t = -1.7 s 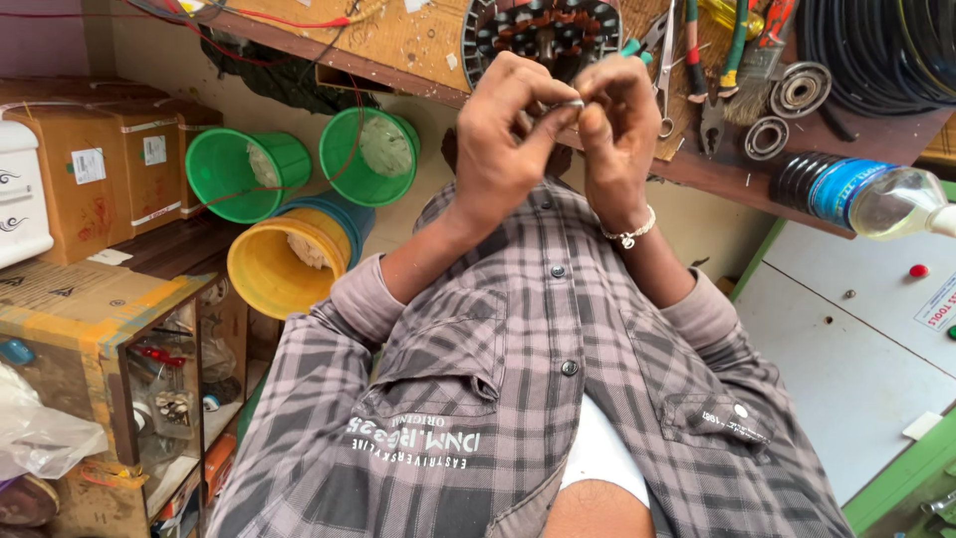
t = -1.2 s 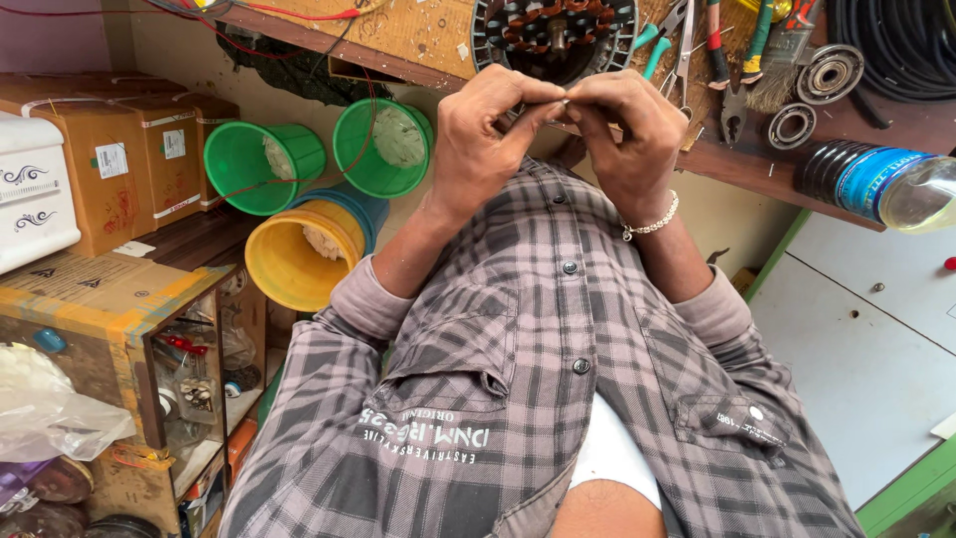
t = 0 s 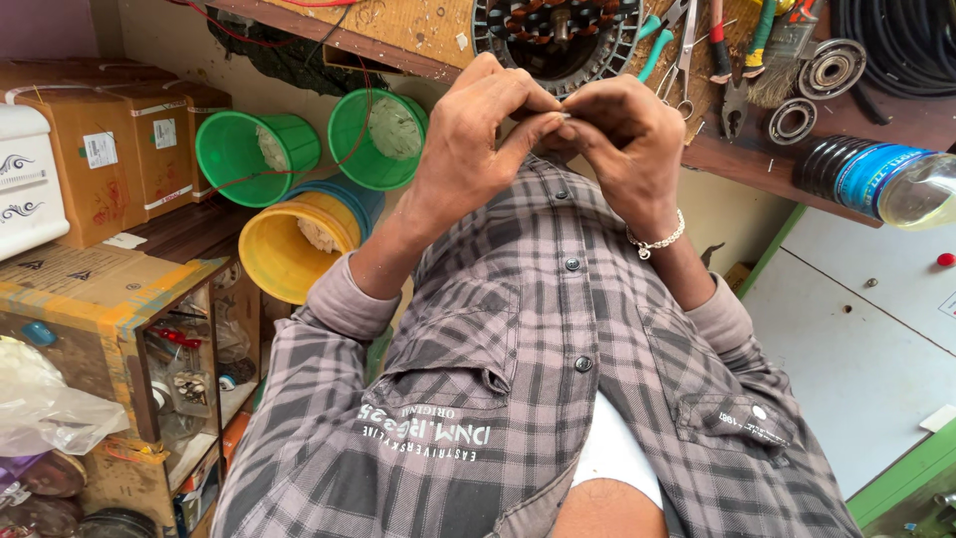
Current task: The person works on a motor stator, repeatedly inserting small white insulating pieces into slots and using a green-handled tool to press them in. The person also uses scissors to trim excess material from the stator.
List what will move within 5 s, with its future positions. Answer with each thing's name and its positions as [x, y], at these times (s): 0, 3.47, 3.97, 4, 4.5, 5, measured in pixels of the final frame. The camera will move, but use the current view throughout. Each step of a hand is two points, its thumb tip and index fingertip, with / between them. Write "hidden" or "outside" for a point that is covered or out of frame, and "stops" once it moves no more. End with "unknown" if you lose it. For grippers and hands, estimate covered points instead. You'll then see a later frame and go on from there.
motor stator with copper windings: [560, 16] [533, 21] [563, 32] [561, 33] [546, 39] [538, 44]
small white insulating piece: [565, 115] hidden hidden hidden hidden [542, 25]
right hand: [565, 119]/[578, 104] outside [588, 30]/[610, 17] [589, 32]/[607, 22] [566, 50]/[578, 20] [570, 52]/[558, 13]

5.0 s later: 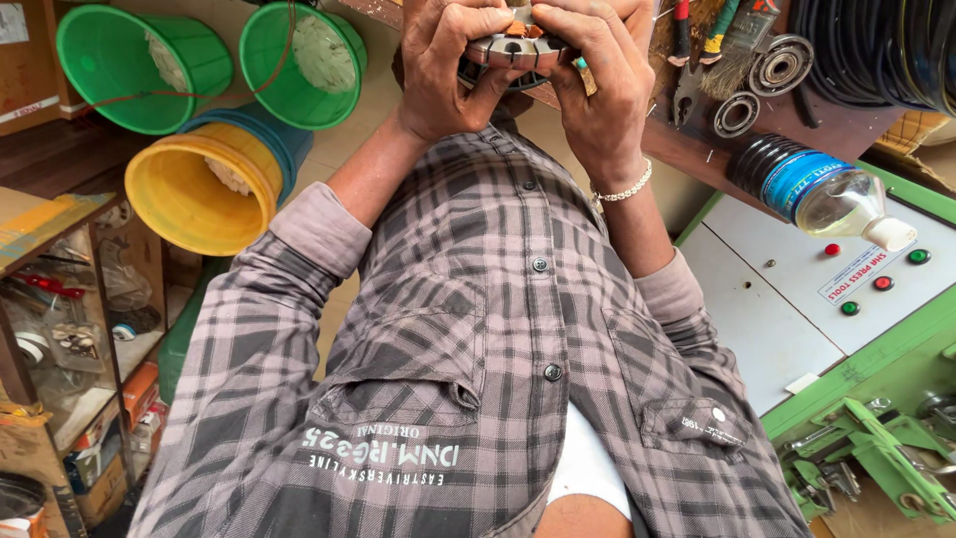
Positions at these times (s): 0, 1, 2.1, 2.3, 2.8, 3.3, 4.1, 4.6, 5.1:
motor stator with copper windings: [515, 42] hidden outside outside [536, 27] stops
steel scissors: [634, 79] [634, 79] [634, 79] [634, 79] [634, 79] [634, 79] [640, 127] [579, 149] [545, 150]
small white insulating piece: hidden hidden hidden hidden hidden hidden hidden [548, 30] [518, 29]
right hand: [548, 53]/[545, 9] [668, 31]/[663, 18] [605, 24]/outside [606, 18]/[595, 11] [691, 47]/[696, 23] [677, 82]/[693, 83] [606, 171]/[645, 137] [528, 233]/[508, 150] [503, 221]/[488, 149]

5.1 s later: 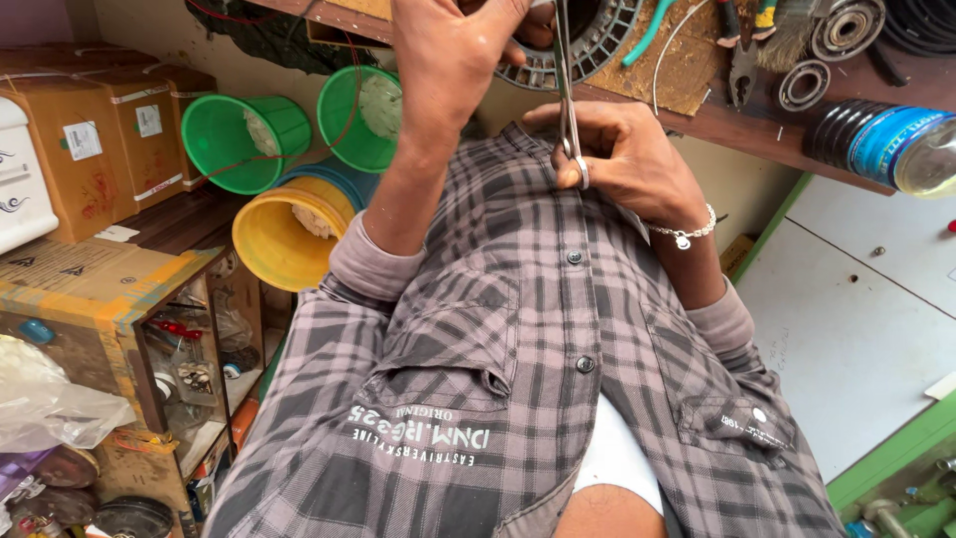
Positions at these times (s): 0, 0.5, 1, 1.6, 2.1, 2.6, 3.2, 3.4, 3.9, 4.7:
steel scissors: [568, 90] [584, 92] [557, 94] [542, 93] [675, 55] [668, 36] stops
small white insulating piece: [541, 4] [542, 5] [543, 6] outside [543, 25] [535, 47] [577, 81] [579, 73] [578, 61] [553, 90]
right hand: [548, 185]/[530, 126] [564, 164]/[562, 129] [552, 198]/[538, 119] [539, 199]/[529, 136] [658, 92]/[695, 64] [690, 38]/outside [578, 84]/[593, 82] [584, 79]/[598, 74] [589, 70]/[596, 60] [557, 94]/[567, 87]

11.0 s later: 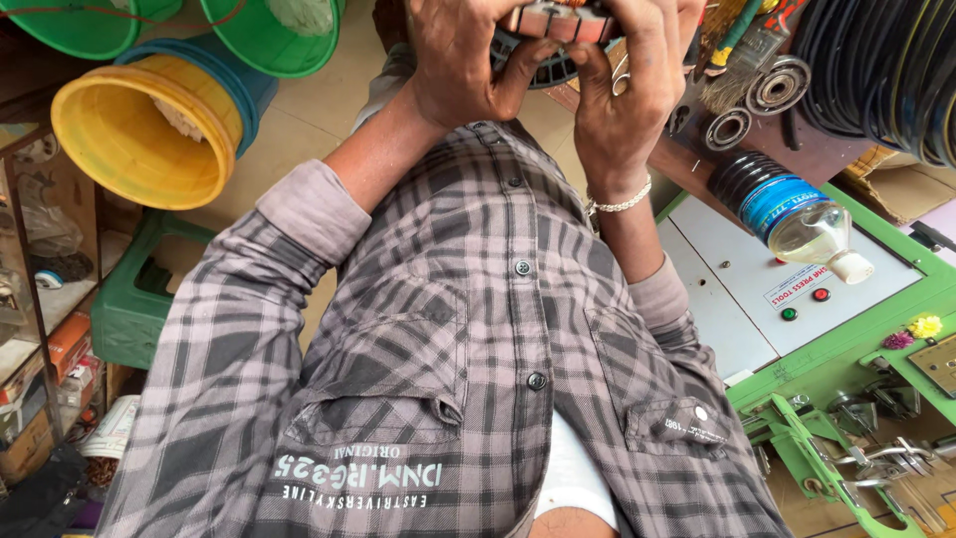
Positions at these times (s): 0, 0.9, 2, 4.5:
motor stator with copper windings: [557, 21] [563, 25] [578, 6] [684, 82]
right hand: [559, 36]/outside [555, 41]/outside [606, 36]/outside [663, 266]/[707, 199]

